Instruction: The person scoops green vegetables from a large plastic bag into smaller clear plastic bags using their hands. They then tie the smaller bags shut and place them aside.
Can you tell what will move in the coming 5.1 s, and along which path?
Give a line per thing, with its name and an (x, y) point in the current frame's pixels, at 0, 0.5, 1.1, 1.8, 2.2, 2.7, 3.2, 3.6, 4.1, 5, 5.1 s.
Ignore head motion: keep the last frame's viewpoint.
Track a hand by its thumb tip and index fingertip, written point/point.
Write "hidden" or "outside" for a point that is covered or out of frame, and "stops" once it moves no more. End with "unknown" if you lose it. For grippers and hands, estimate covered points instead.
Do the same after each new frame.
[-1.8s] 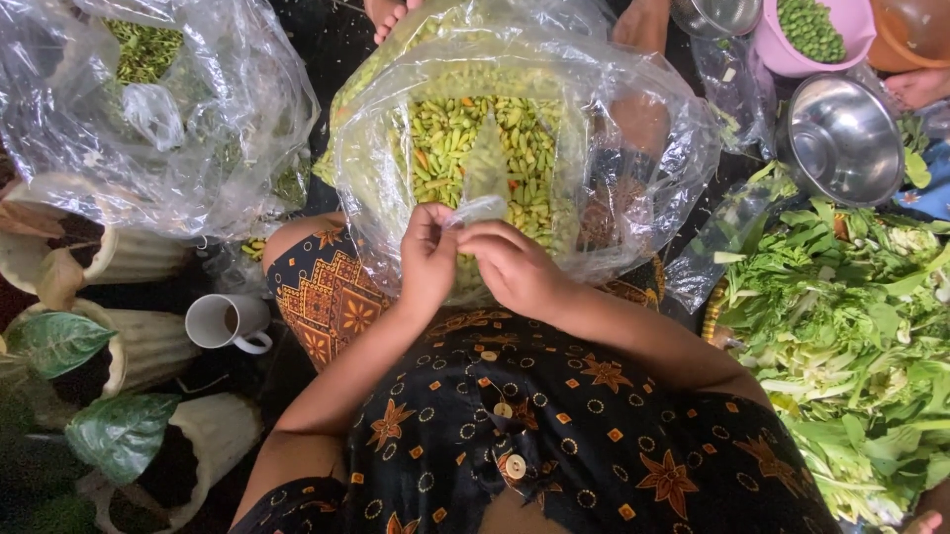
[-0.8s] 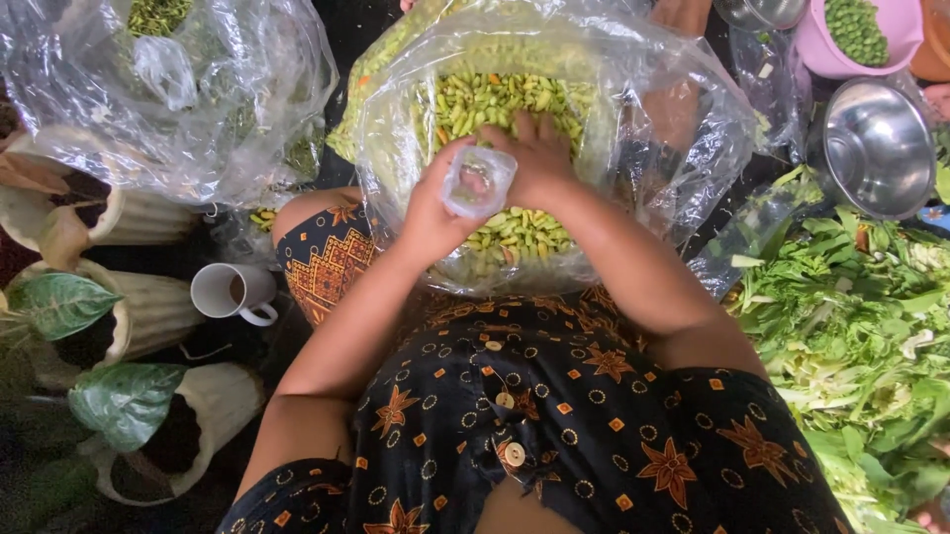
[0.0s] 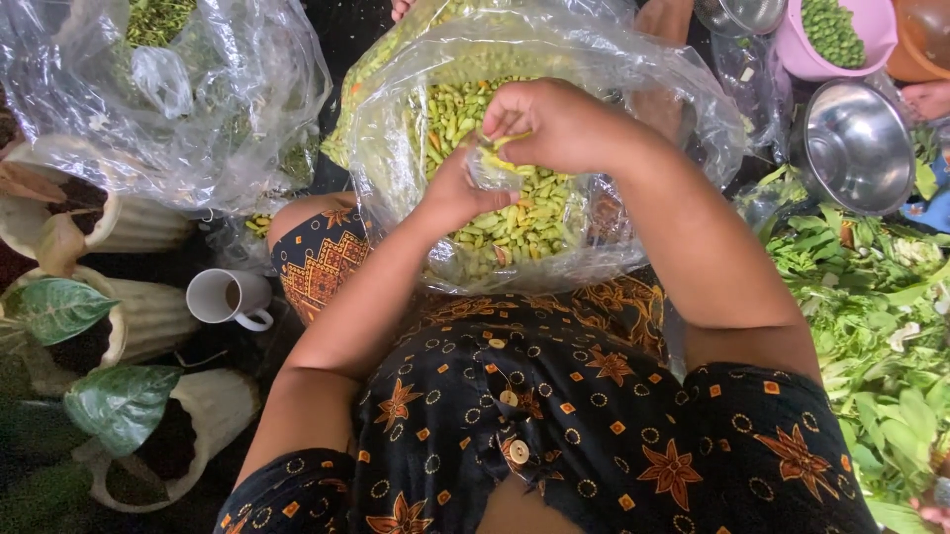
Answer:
small clear plastic bag: (491, 163) (473, 159) (485, 168) (482, 165) (484, 166) (486, 157) (485, 160) (494, 171) (486, 193) (502, 217) (515, 220)
left hand: (519, 199)/(509, 161) (495, 194)/(452, 98) (506, 207)/(475, 111) (508, 196)/(453, 98) (500, 203)/(459, 106) (505, 189)/(465, 96) (492, 170)/(450, 106) (492, 154)/(476, 100) (492, 161)/(452, 92) (506, 220)/(521, 211) (500, 233)/(508, 225)
right hand: (503, 158)/(486, 140) (511, 198)/(493, 127) (536, 178)/(522, 157) (501, 221)/(503, 156) (524, 223)/(512, 201) (492, 149)/(485, 127) (509, 149)/(507, 141) (525, 145)/(519, 119) (505, 170)/(479, 126) (540, 207)/(519, 187) (566, 205)/(546, 197)

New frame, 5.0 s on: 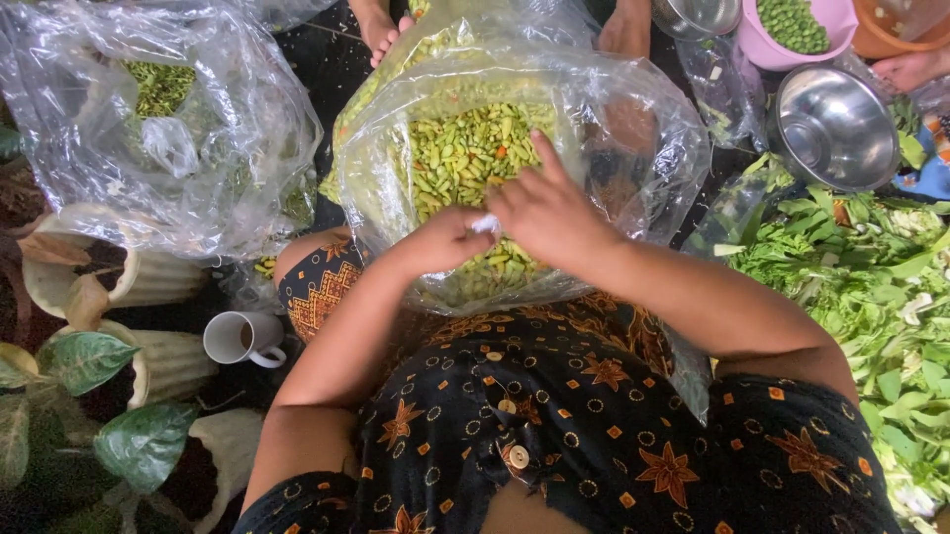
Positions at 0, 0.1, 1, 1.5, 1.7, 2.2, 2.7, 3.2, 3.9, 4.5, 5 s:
small clear plastic bag: (484, 231) (496, 232) (485, 228) (471, 200) (476, 201) (472, 209) (468, 207) (470, 273) (372, 18) outside outside
left hand: (489, 234)/(504, 224) (484, 247)/(491, 239) (477, 200)/(482, 192) (472, 204)/(476, 190) (478, 206)/(484, 196) (480, 214)/(486, 211) (464, 217)/(473, 223) (488, 227)/(507, 238) outside outside (494, 16)/(495, 8)
right hand: (515, 216)/(492, 200) (539, 212)/(520, 207) (494, 181)/(478, 170) (473, 216)/(474, 201) (482, 212)/(484, 204) (478, 219)/(479, 209) (480, 231)/(466, 232) (499, 214)/(492, 227) (618, 61)/(635, 5) (528, 57)/(499, 29) (526, 30)/outside

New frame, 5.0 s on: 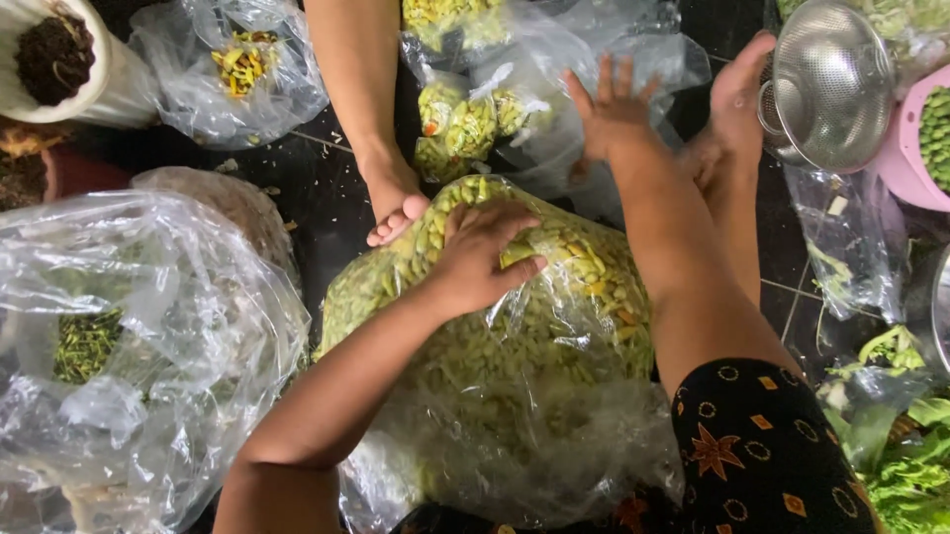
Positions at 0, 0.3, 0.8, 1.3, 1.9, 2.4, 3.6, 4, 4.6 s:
bunch of empty clear plastic bags: (594, 89) (591, 94) (657, 120) (803, 365) (860, 509) stops
left hand: (542, 263)/(541, 226) (543, 258)/(541, 223) (527, 264)/(528, 232) outside outside outside outside outside outside
right hand: (576, 173)/(568, 72) (578, 143)/(614, 89) (686, 120)/(690, 111) (782, 428)/(832, 384) (737, 472)/(751, 422) outside outside outside outside

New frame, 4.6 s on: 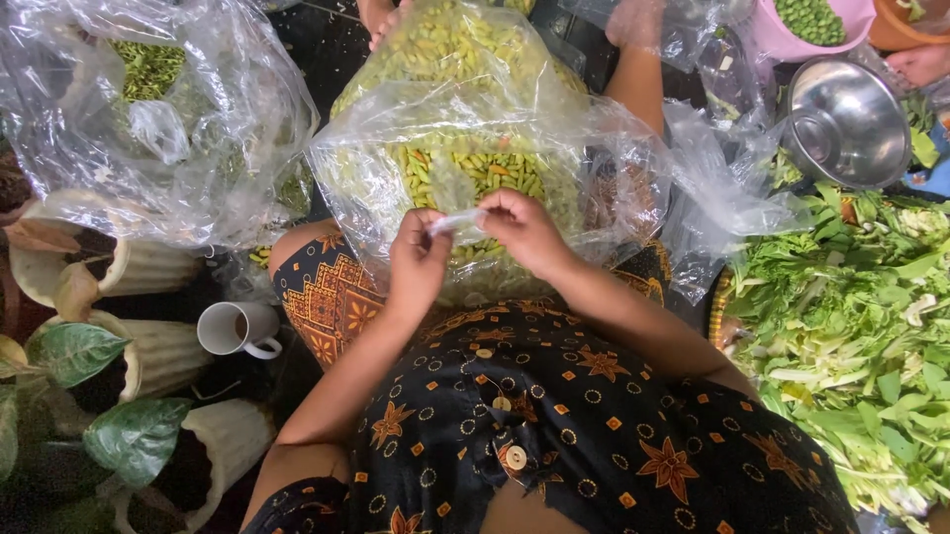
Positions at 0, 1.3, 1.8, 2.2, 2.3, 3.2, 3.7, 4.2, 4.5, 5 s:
small clear plastic bag: (457, 211) (403, 185) (425, 186) (451, 180) (456, 178) (453, 164) (444, 164) (457, 161) (477, 163) (473, 153)
left hand: (448, 231)/(445, 223) (417, 198)/(406, 160) (459, 207)/(438, 169) (478, 209)/(458, 161) (482, 209)/(459, 157) (486, 190)/(452, 132) (469, 186)/(445, 135) (480, 185)/(456, 130) (494, 191)/(479, 140) (485, 187)/(458, 117)
right hand: (480, 220)/(478, 209) (477, 26)/(487, 29) (458, 213)/(433, 158) (501, 155)/(485, 118) (494, 144)/(481, 98) (473, 153)/(460, 154) (480, 130)/(473, 131) (518, 229)/(502, 192) (519, 152)/(508, 129) (511, 119)/(498, 114)

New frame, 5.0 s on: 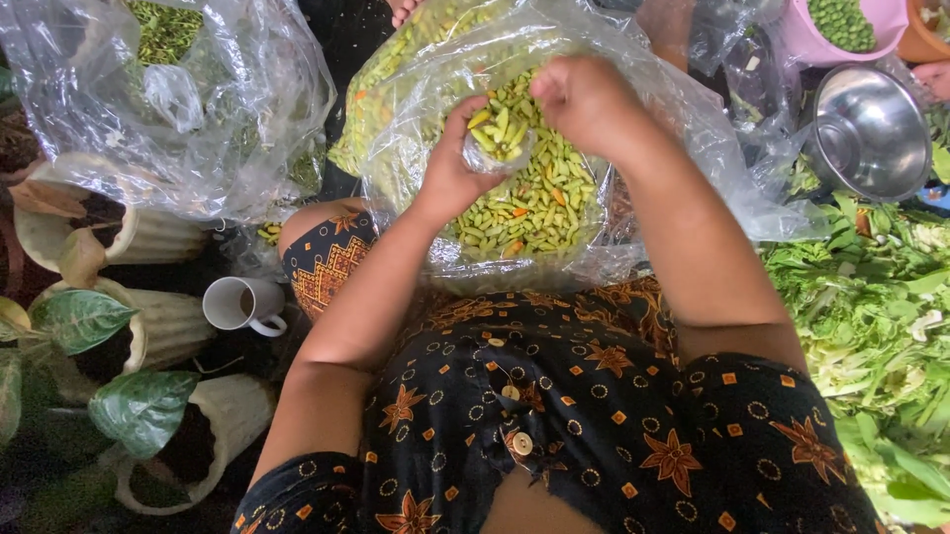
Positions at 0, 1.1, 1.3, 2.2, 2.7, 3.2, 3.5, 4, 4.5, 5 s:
small clear plastic bag: (499, 139) (512, 155) (511, 152) (525, 164) (516, 132) (524, 177) (566, 108) (511, 212) (497, 184) (495, 195)
left hand: (508, 175)/(487, 101) (521, 186)/(488, 81) (522, 180)/(480, 79) (532, 176)/(521, 187) (518, 169)/(519, 183) (509, 179)/(503, 170) (515, 111)/(522, 100) (509, 185)/(515, 179) (498, 189)/(503, 176) (501, 214)/(502, 209)
right hand: (544, 106)/(530, 100) (511, 148)/(511, 121) (499, 149)/(494, 130) (519, 186)/(495, 129) (636, 69)/(624, 57) (564, 189)/(574, 193) (533, 190)/(515, 207) (517, 175)/(519, 167) (499, 205)/(502, 196) (504, 201)/(502, 194)

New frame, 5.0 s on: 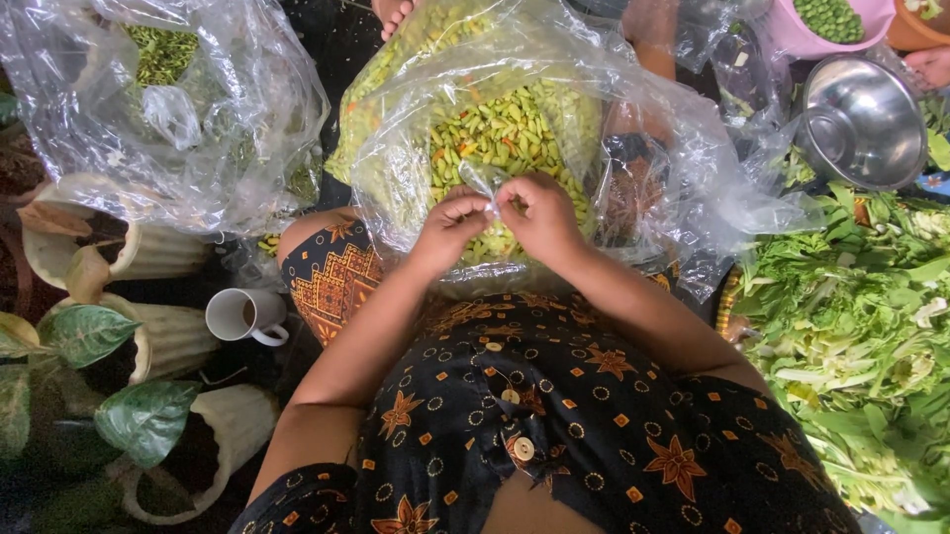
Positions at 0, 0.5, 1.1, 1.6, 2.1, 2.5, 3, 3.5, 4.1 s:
small clear plastic bag: (487, 200) (483, 199) (486, 247) hidden hidden hidden hidden hidden hidden
small clear plastic bag: hidden hidden hidden hidden hidden (754, 137) (713, 156) (494, 164) (481, 217)
left hand: (493, 219)/(495, 213) (483, 211)/(486, 216) (494, 226)/(500, 213) (478, 220)/(458, 157) (482, 223)/(480, 186) (508, 229)/(515, 208) (580, 267)/(575, 171) (466, 198)/(446, 203) (471, 262)/(462, 244)
right hand: (496, 206)/(495, 199) (495, 217)/(487, 221) (497, 178)/(502, 192) unknown

